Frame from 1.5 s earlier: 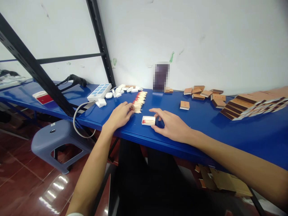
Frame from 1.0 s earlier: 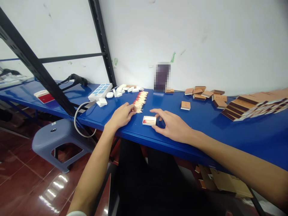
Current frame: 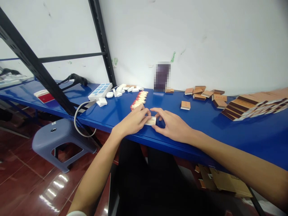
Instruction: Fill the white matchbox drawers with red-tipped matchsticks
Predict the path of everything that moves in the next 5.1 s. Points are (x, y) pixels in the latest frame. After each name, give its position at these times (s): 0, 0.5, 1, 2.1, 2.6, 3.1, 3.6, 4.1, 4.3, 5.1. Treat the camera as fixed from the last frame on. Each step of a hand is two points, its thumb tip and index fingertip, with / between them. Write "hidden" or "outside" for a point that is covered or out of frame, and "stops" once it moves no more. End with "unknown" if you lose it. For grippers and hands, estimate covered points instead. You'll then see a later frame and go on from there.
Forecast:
red-tipped matchstick: hidden hidden hidden hidden hidden hidden hidden (139, 115) (140, 116) (149, 114)
left hand: (149, 116)/(149, 118) (135, 111)/(135, 112) (136, 111)/(136, 113) (136, 111)/(138, 111) (136, 112)/(136, 112) (135, 111)/(136, 112) (135, 112)/(136, 114) (137, 115)/(136, 117) (137, 115)/(136, 118) (148, 114)/(146, 114)

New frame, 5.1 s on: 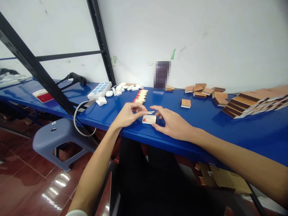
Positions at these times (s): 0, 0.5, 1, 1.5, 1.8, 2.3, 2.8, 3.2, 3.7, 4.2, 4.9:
red-tipped matchstick: hidden hidden hidden hidden (137, 111) (137, 112) (148, 115) hidden hidden hidden hidden
left hand: (148, 112)/(146, 113) (147, 118)/(149, 119) (140, 111)/(142, 110) (135, 110)/(136, 111) (136, 110)/(135, 112) (137, 110)/(135, 113) (145, 113)/(144, 117) (148, 115)/(147, 117) (136, 110)/(135, 111) (135, 110)/(137, 112) (141, 111)/(142, 111)
right hand: (153, 124)/(149, 108) (153, 124)/(150, 114) (153, 124)/(151, 118) (152, 123)/(148, 115) (153, 122)/(148, 112) (152, 122)/(148, 112) (152, 123)/(148, 106) (152, 124)/(149, 113) (152, 123)/(147, 118) stops

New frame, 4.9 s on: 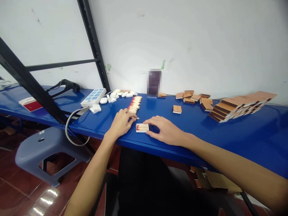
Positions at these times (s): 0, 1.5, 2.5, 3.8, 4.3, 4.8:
left hand: (135, 118)/(137, 118) (133, 119)/(135, 119) (137, 118)/(137, 121) (133, 116)/(133, 118) (132, 119)/(132, 119) (133, 118)/(131, 120)

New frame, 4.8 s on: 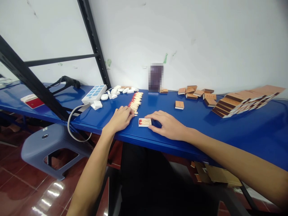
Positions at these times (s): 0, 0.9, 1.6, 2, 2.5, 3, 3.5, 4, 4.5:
left hand: (134, 114)/(132, 116) (145, 120)/(145, 123) (130, 115)/(130, 115) (131, 113)/(131, 117) (144, 119)/(144, 122) (133, 109)/(135, 111) (131, 114)/(133, 114) stops
right hand: (149, 126)/(144, 119) (150, 127)/(143, 112) (149, 126)/(144, 120) (149, 126)/(143, 117) (150, 126)/(144, 109) (149, 126)/(144, 117) (151, 126)/(140, 122) (149, 127)/(141, 118) (149, 127)/(142, 117)

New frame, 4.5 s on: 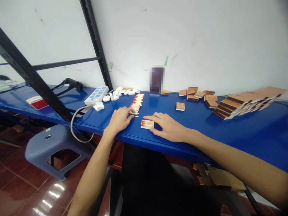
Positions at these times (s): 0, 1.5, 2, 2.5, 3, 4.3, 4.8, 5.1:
left hand: (133, 115)/(134, 113) (134, 116)/(134, 118) (136, 114)/(137, 118) (146, 122)/(147, 123) (128, 114)/(130, 114) (135, 115)/(135, 117) (136, 115)/(136, 118) (137, 119)/(135, 120)
right hand: (151, 128)/(143, 118) (151, 128)/(143, 118) (151, 128)/(144, 114) (150, 129)/(147, 121) (150, 128)/(143, 125) (150, 128)/(144, 121) (150, 128)/(144, 114) (150, 128)/(144, 115)

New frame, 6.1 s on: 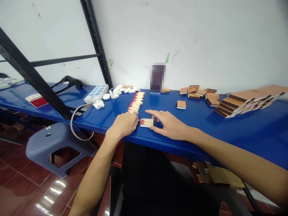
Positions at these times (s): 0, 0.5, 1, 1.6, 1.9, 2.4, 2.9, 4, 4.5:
left hand: (138, 119)/(136, 121) (145, 119)/(144, 120) (148, 123)/(148, 125) (138, 111)/(138, 115) (129, 114)/(130, 113) (132, 112)/(131, 115) (132, 113)/(131, 116) (131, 112)/(132, 112) (132, 112)/(132, 114)
right hand: (151, 126)/(144, 113) (150, 127)/(144, 113) (149, 128)/(145, 117) (150, 125)/(144, 122) (151, 124)/(143, 123) (151, 125)/(143, 119) (150, 126)/(144, 116) stops

